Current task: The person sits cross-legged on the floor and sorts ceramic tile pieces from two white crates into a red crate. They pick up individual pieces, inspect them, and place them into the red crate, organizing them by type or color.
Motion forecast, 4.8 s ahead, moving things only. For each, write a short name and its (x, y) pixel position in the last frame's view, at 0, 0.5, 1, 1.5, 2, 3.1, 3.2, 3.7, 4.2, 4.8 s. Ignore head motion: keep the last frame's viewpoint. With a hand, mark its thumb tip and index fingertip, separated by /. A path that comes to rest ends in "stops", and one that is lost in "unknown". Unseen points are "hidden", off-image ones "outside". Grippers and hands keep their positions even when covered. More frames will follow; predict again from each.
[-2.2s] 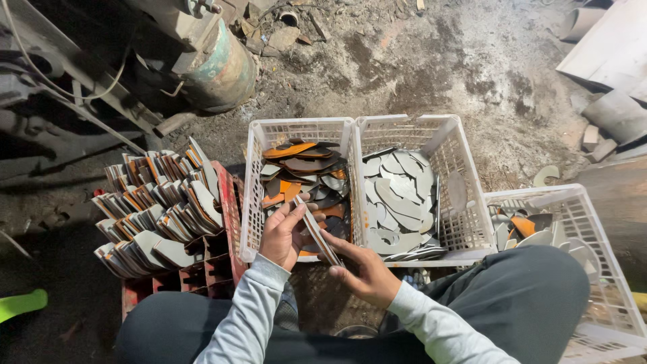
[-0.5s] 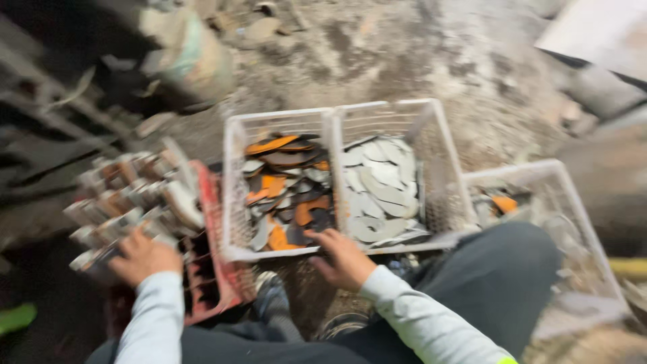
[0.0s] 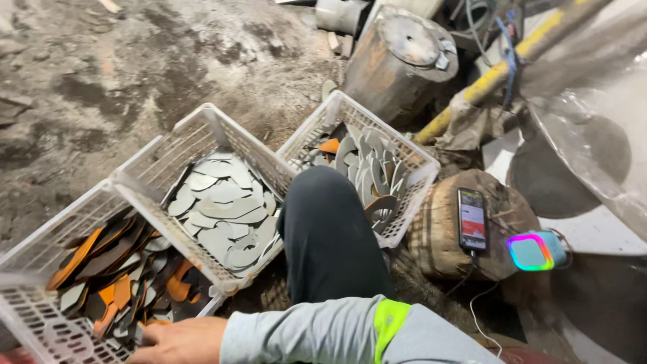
stack of gray and brown curved pieces: hidden hidden hidden (190, 211) (141, 316) (129, 339) (124, 343) outside outside outside
right hand: outside/(131, 362) (173, 309)/(164, 295) (216, 229)/(202, 223) (200, 219)/(200, 203) (156, 287)/(161, 291) (149, 320)/(117, 309) (126, 340)/(96, 327) outside outside (104, 305)/(109, 292)

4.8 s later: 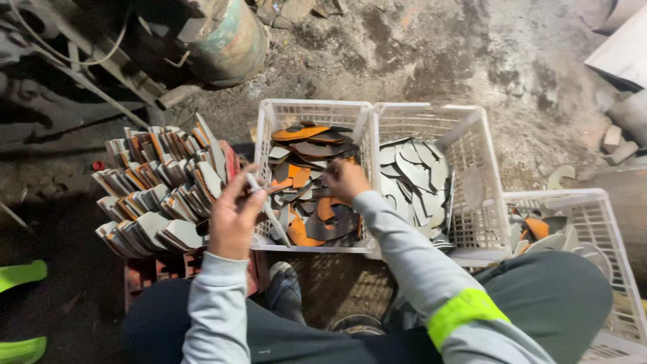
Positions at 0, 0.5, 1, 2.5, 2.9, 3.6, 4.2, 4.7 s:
stack of gray and brown curved pieces: (268, 210) (267, 205) (274, 210) (335, 226) (328, 226) (325, 237) (192, 225) (171, 220)
left hand: (261, 189)/(259, 165) (270, 190)/(265, 169) (274, 191)/(270, 173) (324, 208)/(322, 195) (310, 203)/(311, 188) (305, 208)/(311, 187) (184, 209)/(167, 190) (183, 222)/(165, 198)
right hand: (325, 177)/(331, 171) (326, 216)/(327, 211) (324, 222)/(323, 217) (348, 238)/(341, 214) (341, 251)/(333, 219) (334, 273)/(326, 225) (319, 266)/(316, 228) (321, 263)/(315, 241)

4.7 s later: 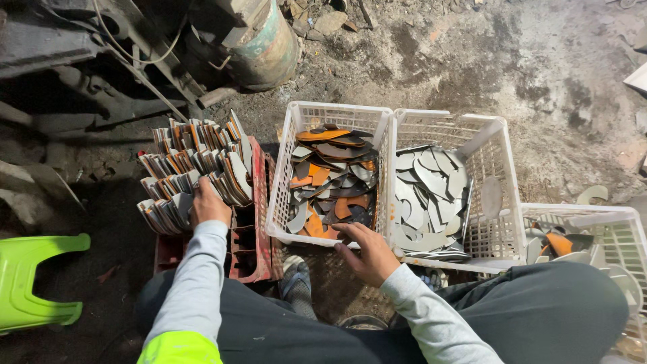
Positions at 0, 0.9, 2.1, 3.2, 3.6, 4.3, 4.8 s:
stack of gray and brown curved pieces: (210, 197) hidden (219, 207) stops
stack of gray, black and orange curved pieces: hidden hidden (428, 203) (384, 192) (370, 201) (322, 175) (301, 178)
left hand: (218, 203)/(206, 180) (260, 188)/(236, 167) (402, 218)/(394, 194) (366, 183)/(363, 176) (359, 186)/(366, 169) (313, 160)/(312, 138) (307, 169)/(299, 144)
right hand: (338, 247)/(333, 225) (444, 174)/(443, 167) (441, 191)/(451, 179) (390, 218)/(392, 194) (373, 230)/(372, 201) (391, 184)/(387, 166) (338, 199)/(348, 190)

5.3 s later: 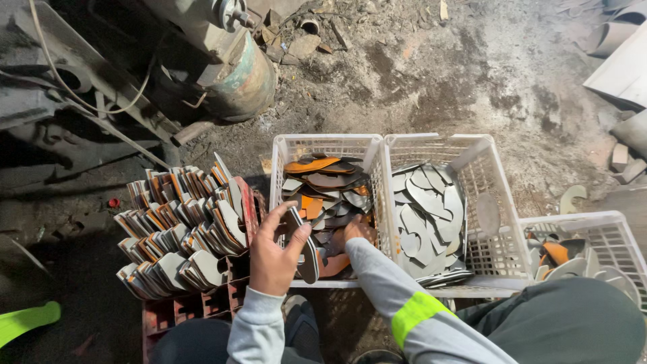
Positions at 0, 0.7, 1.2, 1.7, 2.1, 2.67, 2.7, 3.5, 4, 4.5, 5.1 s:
stack of gray, black and orange curved pieces: (304, 246) (370, 263) (353, 259) (351, 265) (347, 276) (319, 287) (316, 286) (191, 255) (198, 247) (204, 254) (212, 262)
left hand: (307, 226)/(294, 205) (345, 236)/(346, 230) (341, 241)/(342, 227) (336, 238)/(336, 221) (323, 242)/(329, 230) (304, 262)/(295, 242) (298, 262)/(290, 242) (198, 252)/(182, 238) (197, 248)/(185, 237) (235, 238)/(191, 213) (322, 258)/(311, 237)
right hand: (341, 230)/(357, 220) (389, 262)/(383, 256) (370, 284)/(363, 253) (366, 302)/(358, 261) (362, 328)/(352, 273) (345, 336)/(328, 289) (343, 336)/(328, 289) (351, 313)/(343, 281) (357, 302)/(351, 275) (470, 194)/(471, 194) (450, 226)/(467, 223)

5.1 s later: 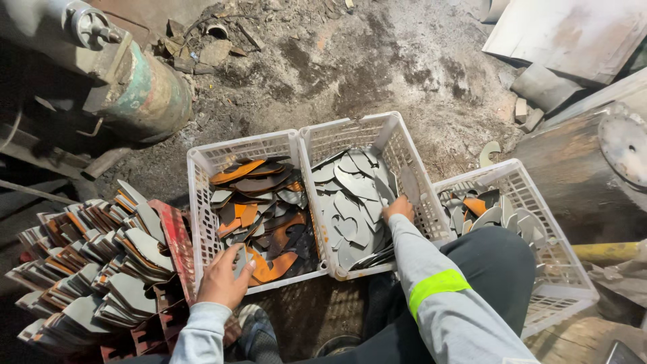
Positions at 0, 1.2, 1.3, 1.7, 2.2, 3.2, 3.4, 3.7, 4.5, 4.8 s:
stack of gray and orange hook-shaped pieces: (389, 197) (296, 251) (296, 253) (286, 245) (289, 258) (235, 249) (198, 246) (191, 257) (202, 254) (255, 278)
left hand: (252, 264)/(239, 244) (290, 246)/(289, 238) (293, 249)/(288, 237) (291, 251)/(285, 243) (272, 242)/(272, 232) (209, 230)/(209, 204) (170, 230)/(172, 206) (173, 234)/(172, 214) (195, 233)/(190, 221) (270, 261)/(264, 242)
right hand: (383, 205)/(399, 200) (354, 221)/(359, 196) (339, 230)/(351, 201) (338, 235)/(339, 225) (298, 284)/(289, 250) (260, 289)/(238, 244) (235, 265)/(214, 234) (259, 247)/(258, 242) (278, 238)/(278, 232) (296, 228)/(284, 224)

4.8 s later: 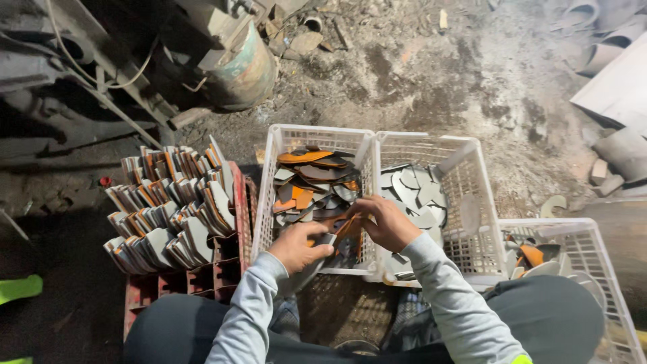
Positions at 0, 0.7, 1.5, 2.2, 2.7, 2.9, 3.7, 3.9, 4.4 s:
stack of gray and orange hook-shaped pieces: (311, 259) (352, 259) (341, 249) (332, 239) (334, 249) (334, 253) (216, 224) (202, 228) (187, 233)
left hand: (329, 246)/(326, 228) (358, 250)/(356, 237) (335, 230)/(335, 215) (318, 218)/(325, 207) (318, 222)/(326, 212) (316, 224)/(324, 214) (212, 217)/(201, 198) (198, 221)/(186, 203) (205, 239)/(192, 222)
right hand: (362, 222)/(351, 215) (363, 230)/(360, 209) (347, 248)/(341, 234) (339, 269)/(335, 235) (343, 288)/(337, 240) (341, 295)/(334, 245) (338, 274)/(340, 233) (334, 278)/(331, 246) (338, 276)/(335, 252)

